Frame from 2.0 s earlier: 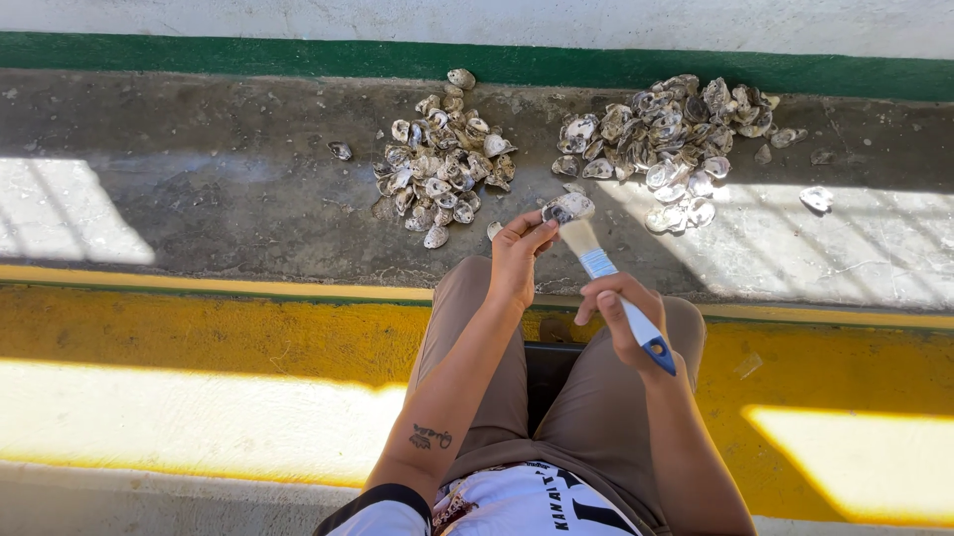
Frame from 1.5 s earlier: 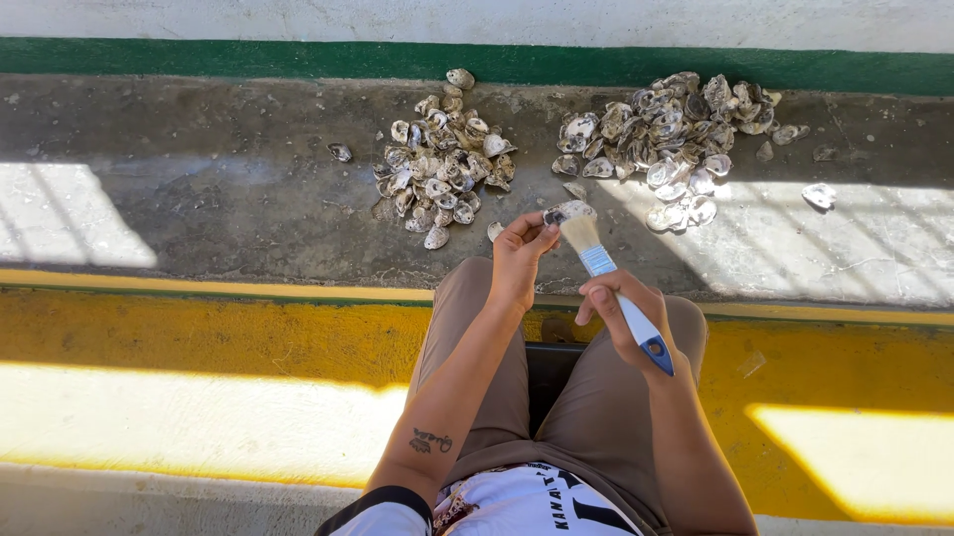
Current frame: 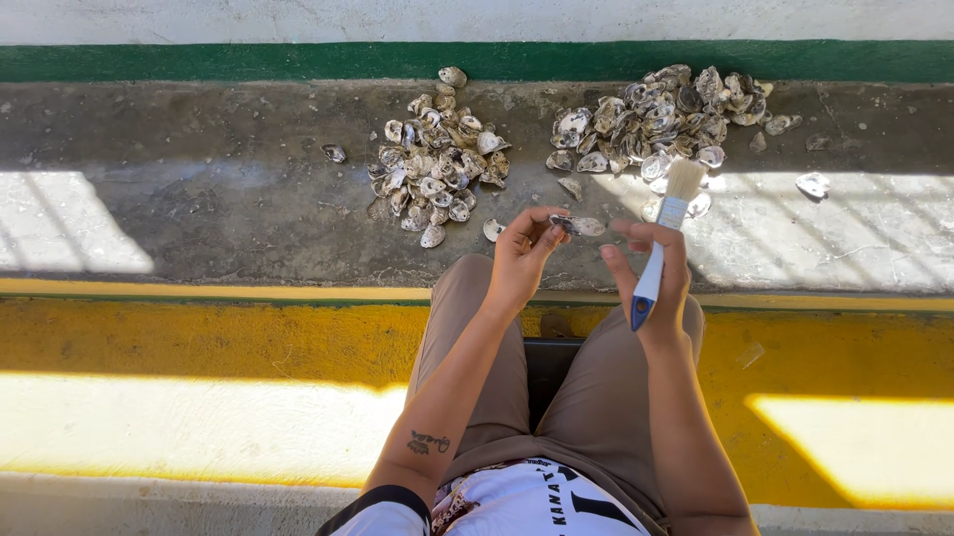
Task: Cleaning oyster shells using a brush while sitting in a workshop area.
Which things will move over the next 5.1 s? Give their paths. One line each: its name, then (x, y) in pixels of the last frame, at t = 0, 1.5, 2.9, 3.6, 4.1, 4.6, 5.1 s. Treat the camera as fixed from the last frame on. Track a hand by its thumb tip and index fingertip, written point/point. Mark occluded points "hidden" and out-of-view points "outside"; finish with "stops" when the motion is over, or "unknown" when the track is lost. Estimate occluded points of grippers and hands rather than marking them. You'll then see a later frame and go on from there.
white and blue paintbrush: (663, 241) (613, 296) (633, 275) (593, 303) (592, 296) (615, 250) (646, 235)
oval oyster shell with dark spot: (578, 225) (562, 226) (558, 237) (552, 222) (552, 226) (574, 230) (583, 236)
left hand: (558, 228)/(562, 214) (538, 222)/(578, 211) (534, 225)/(572, 217) (521, 207)/(563, 200) (522, 208)/(562, 198) (540, 210)/(582, 198) (584, 249)/(586, 228)
right hand: (608, 245)/(635, 231) (601, 291)/(581, 285) (616, 260)/(607, 254) (573, 302)/(565, 295) (569, 288)/(564, 280) (580, 243)/(601, 233) (607, 235)/(627, 220)

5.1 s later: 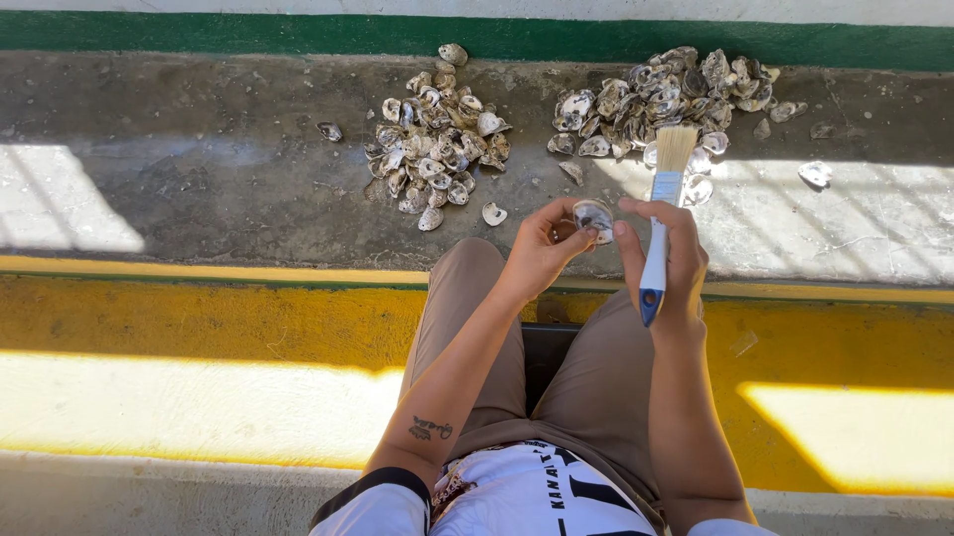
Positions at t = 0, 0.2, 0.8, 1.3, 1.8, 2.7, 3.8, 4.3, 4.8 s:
white and blue paintbrush: (662, 223) (637, 275) (641, 273) (647, 277) (632, 292) (629, 291) (674, 228) (677, 212) (695, 193)
oval oyster shell with dark spot: (592, 220) (566, 208) (568, 214) (569, 219) (567, 220) (575, 231) (441, 176) stops
left hand: (593, 234)/(597, 212) (583, 228)/(575, 194) (579, 229)/(569, 184) (584, 232)/(573, 196) (586, 237)/(569, 200) (581, 247)/(570, 209) (541, 249)/(513, 212) (542, 252)/(524, 225) (550, 250)/(545, 236)
right hand: (622, 222)/(643, 207) (617, 265)/(610, 264) (618, 255)/(619, 254) (626, 261)/(621, 261) (607, 282)/(605, 283) (610, 278)/(602, 283) (653, 229)/(674, 215) (650, 223)/(671, 214) (684, 194)/(686, 189)

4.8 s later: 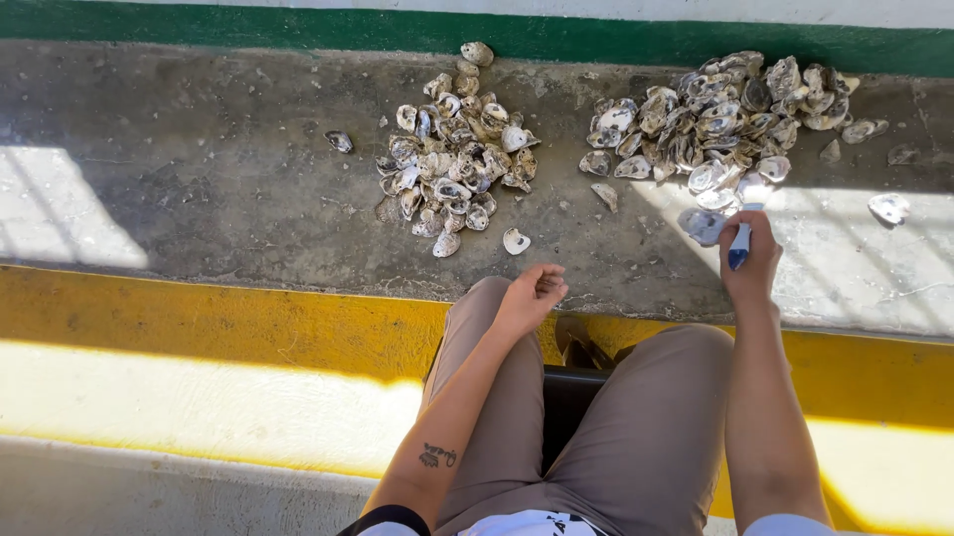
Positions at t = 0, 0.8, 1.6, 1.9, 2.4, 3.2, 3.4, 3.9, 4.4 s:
white and blue paintbrush: (744, 228) (704, 393) (664, 382) (640, 414) (674, 375) (632, 415) (695, 392) (692, 387) (702, 397)
double-lobed oyster shell: (705, 226) (604, 295) (592, 282) (603, 282) (590, 279) (596, 282) (591, 291) stops
left hand: (562, 285)/(559, 265) (583, 296)/(588, 280) (571, 294)/(578, 286) (571, 291)/(576, 283) (563, 287)/(566, 284) (565, 288)/(568, 284) (563, 296)/(566, 290) stops
right hand: (730, 227)/(734, 223) (670, 387)/(680, 374) (649, 373)/(636, 370) (632, 426)/(611, 400) (655, 363)/(646, 359) (624, 415)/(612, 400) (684, 383)/(670, 368) (685, 384)/(667, 371) (703, 391)/(681, 375)

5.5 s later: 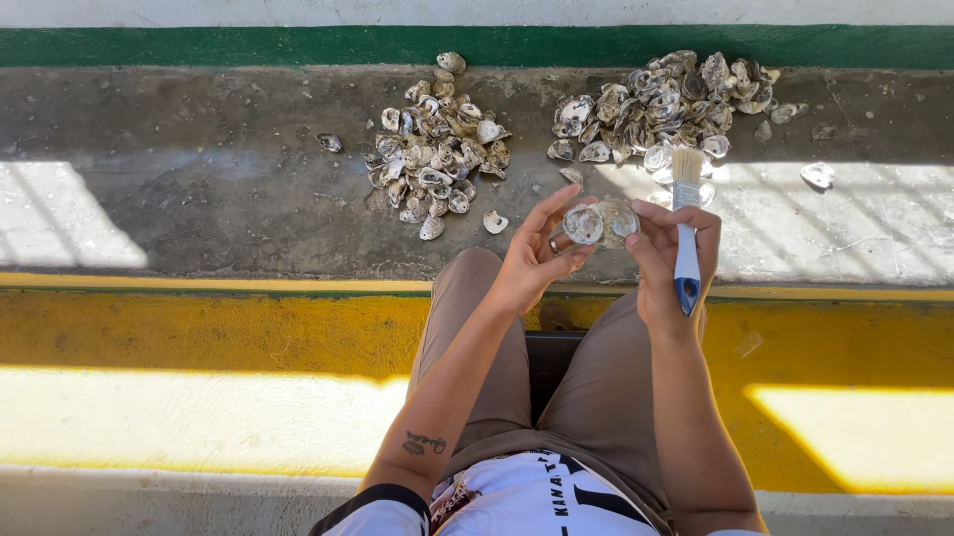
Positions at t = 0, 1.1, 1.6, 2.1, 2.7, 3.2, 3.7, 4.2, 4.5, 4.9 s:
white and blue paintbrush: (686, 229) (621, 286) (632, 276) (638, 272) (606, 289) (599, 277) (590, 294) (590, 292) (597, 279) (613, 287)
double-lobed oyster shell: (599, 222) (552, 223) (557, 228) (560, 238) (561, 226) (550, 220) (544, 210) (555, 200) (569, 198) (569, 189)
left hand: (579, 251)/(578, 195) (556, 246)/(558, 200) (559, 247)/(562, 205) (557, 263)/(573, 221) (563, 250)/(565, 203) (560, 240)/(555, 197) (549, 235)/(538, 191) (540, 205)/(547, 186) (554, 203)/(557, 187) (551, 201)/(547, 189)
right hand: (634, 239)/(675, 218) (606, 284)/(595, 266) (614, 271)/(608, 262) (619, 269)/(615, 261) (583, 287)/(581, 280) (582, 274)/(575, 262) (572, 294)/(566, 286) (578, 295)/(571, 287) (584, 277)/(574, 265) (596, 285)/(585, 266)

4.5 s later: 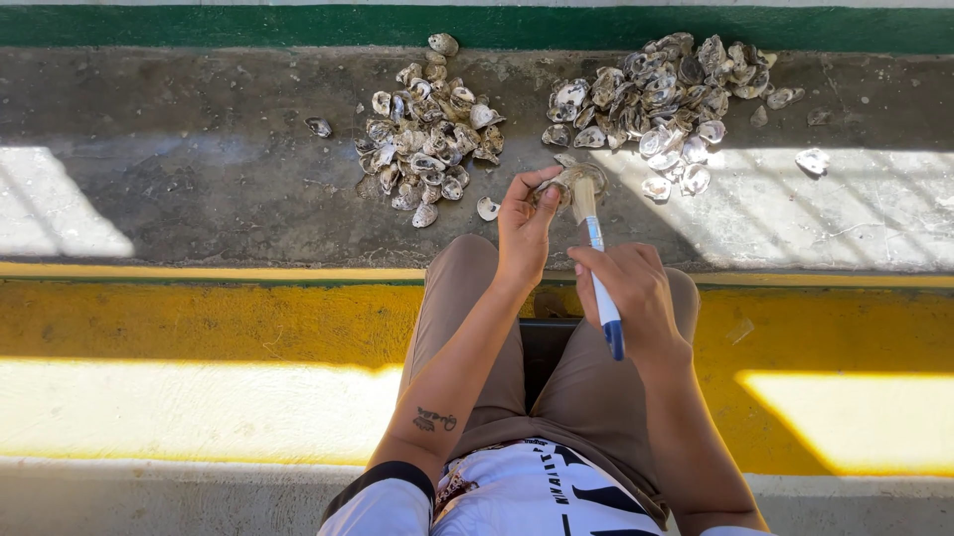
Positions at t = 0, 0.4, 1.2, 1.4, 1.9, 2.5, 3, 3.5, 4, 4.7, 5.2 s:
white and blue paintbrush: (599, 268) (616, 277) (660, 242) (626, 268) (626, 263) (646, 248) (643, 256) (639, 257) (630, 259) (657, 243) (675, 210)
double-lobed oyster shell: (569, 183) (570, 174) (567, 185) (564, 184) (563, 184) (564, 187) (564, 187) (561, 188) (563, 195) (494, 218) (450, 146)
left hand: (554, 188)/(557, 171) (552, 186)/(547, 173) (550, 196)/(544, 184) (548, 195)/(542, 184) (549, 198)/(543, 186) (546, 196)/(539, 184) (545, 197)/(543, 175) (545, 200)/(550, 182) (547, 205)/(549, 189) (485, 218)/(483, 206) (496, 214)/(473, 214)
right hand: (585, 266)/(576, 254) (598, 275)/(588, 255) (641, 232)/(639, 218) (606, 263)/(597, 255) (608, 255)/(601, 246) (628, 240)/(621, 230) (624, 245)/(618, 232) (624, 243)/(616, 231) (611, 248)/(606, 237) (632, 250)/(643, 237) (655, 229)/(667, 205)

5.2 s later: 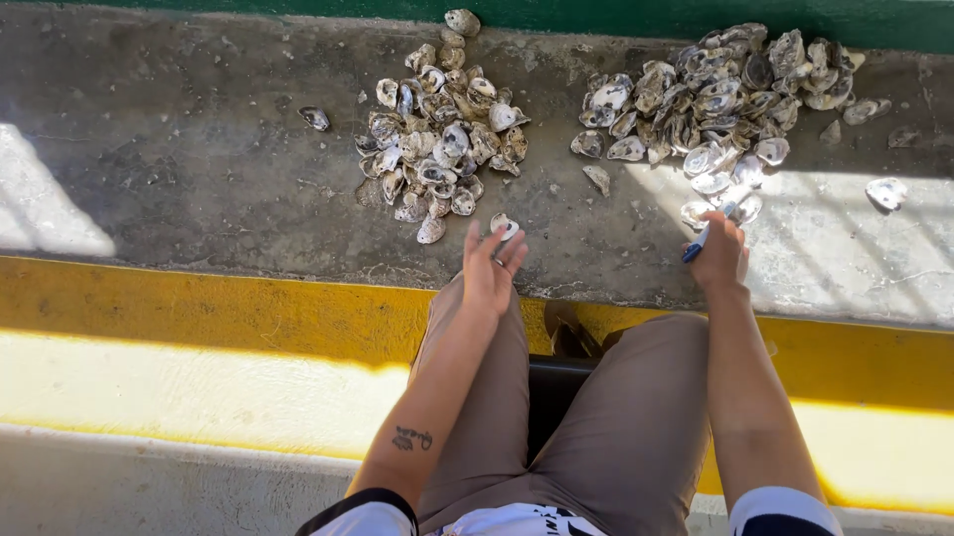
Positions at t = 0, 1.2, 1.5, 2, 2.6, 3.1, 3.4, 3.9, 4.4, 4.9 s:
white and blue paintbrush: (714, 226) (663, 316) (692, 398) (694, 440) (676, 456) (716, 443) (671, 483) (700, 442) (708, 436) (708, 427)
pale rough oyster shell: (696, 214) (626, 291) (617, 263) (615, 301) (629, 321) (608, 321) (624, 325) (601, 310) (587, 294) (580, 287)
left hand: (498, 234)/(474, 223) (608, 295)/(614, 286) (597, 279)/(604, 272) (591, 311)/(600, 300) (592, 334)/(597, 324) (584, 331)/(591, 319) (584, 332)/(592, 323) (579, 325)/(585, 313) (563, 310)/(570, 294) (553, 301)/(559, 286)
right hand: (686, 246)/(705, 219) (646, 305)/(645, 292) (679, 415)/(666, 375) (680, 435)/(662, 419) (666, 455)/(643, 435) (709, 436)/(683, 415) (660, 485)/(637, 454) (689, 437)/(669, 411) (700, 428)/(676, 407) (697, 418)/(676, 393)

